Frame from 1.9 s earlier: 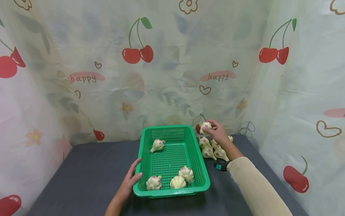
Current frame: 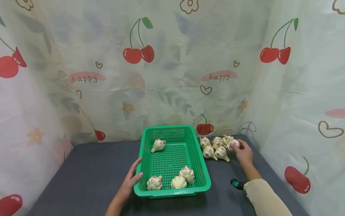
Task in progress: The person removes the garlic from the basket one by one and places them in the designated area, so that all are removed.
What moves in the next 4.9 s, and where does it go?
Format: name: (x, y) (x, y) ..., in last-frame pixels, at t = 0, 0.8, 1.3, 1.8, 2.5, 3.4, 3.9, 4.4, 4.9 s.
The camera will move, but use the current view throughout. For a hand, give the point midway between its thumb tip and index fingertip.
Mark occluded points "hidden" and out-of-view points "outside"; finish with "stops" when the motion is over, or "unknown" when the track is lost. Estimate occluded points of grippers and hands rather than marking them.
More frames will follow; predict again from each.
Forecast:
white garlic bulb: (234, 145) (235, 152) stops
right hand: (232, 140) (234, 148) (235, 147) (236, 148) (233, 140) (211, 125) (196, 121) (183, 123) (171, 129)

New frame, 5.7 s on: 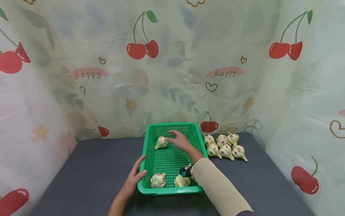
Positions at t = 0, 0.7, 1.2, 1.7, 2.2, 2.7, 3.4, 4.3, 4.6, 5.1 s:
white garlic bulb: (162, 142) (162, 142) (160, 143) (158, 153) (159, 160) (167, 158) (176, 149) (192, 132) (199, 132) (210, 137)
right hand: (168, 134) (164, 138) (160, 141) (158, 148) (159, 155) (166, 150) (176, 142) (193, 127) (200, 127) (210, 131)

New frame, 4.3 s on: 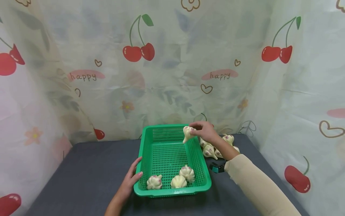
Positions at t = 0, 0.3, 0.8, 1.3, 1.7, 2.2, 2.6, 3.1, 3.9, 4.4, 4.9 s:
white garlic bulb: (188, 133) (195, 133) (205, 138) (212, 147) (215, 158) (214, 165) stops
right hand: (189, 128) (196, 128) (205, 132) (211, 141) (213, 150) (211, 157) (211, 158) (212, 158) (216, 148) (214, 145) (204, 144)

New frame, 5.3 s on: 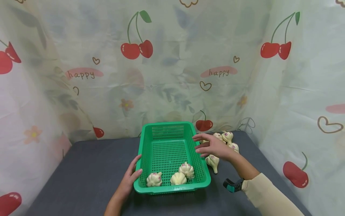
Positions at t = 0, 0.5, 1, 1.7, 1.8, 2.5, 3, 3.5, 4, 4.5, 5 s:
white garlic bulb: (187, 170) (187, 170) (187, 170) (181, 176) (181, 176) (176, 166) (176, 157) (178, 151) (180, 145) (188, 139) (200, 134)
right hand: (194, 142) (182, 149) (173, 159) (173, 170) (173, 170) (171, 159) (172, 152) (175, 146) (178, 139) (188, 133) (200, 128)

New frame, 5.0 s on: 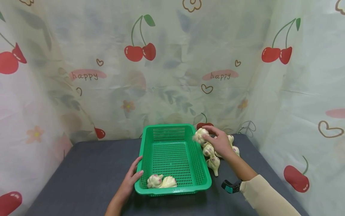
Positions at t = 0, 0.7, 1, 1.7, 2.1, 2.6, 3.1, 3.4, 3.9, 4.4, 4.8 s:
white garlic bulb: (201, 136) (219, 143) (226, 150) (230, 162) (231, 165) (231, 165) (230, 164) (229, 163) stops
right hand: (201, 130) (220, 138) (227, 144) (230, 155) (229, 158) (229, 160) (228, 159) (226, 158) (228, 155) (226, 148) (220, 141)

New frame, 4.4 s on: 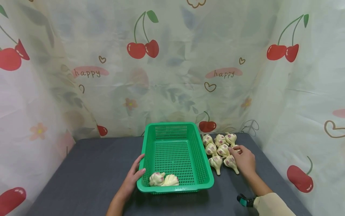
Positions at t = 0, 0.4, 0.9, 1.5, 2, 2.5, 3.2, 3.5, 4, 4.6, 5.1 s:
cream-white garlic bulb: (171, 181) (171, 181) (171, 181) (171, 181) (171, 181) (171, 181) (171, 181) (171, 181) (171, 181) (177, 180) (179, 178)
right hand: (229, 147) (222, 140) (208, 134) (192, 132) (184, 134) (177, 139) (169, 159) (166, 166) (164, 173) (169, 177) (173, 177)

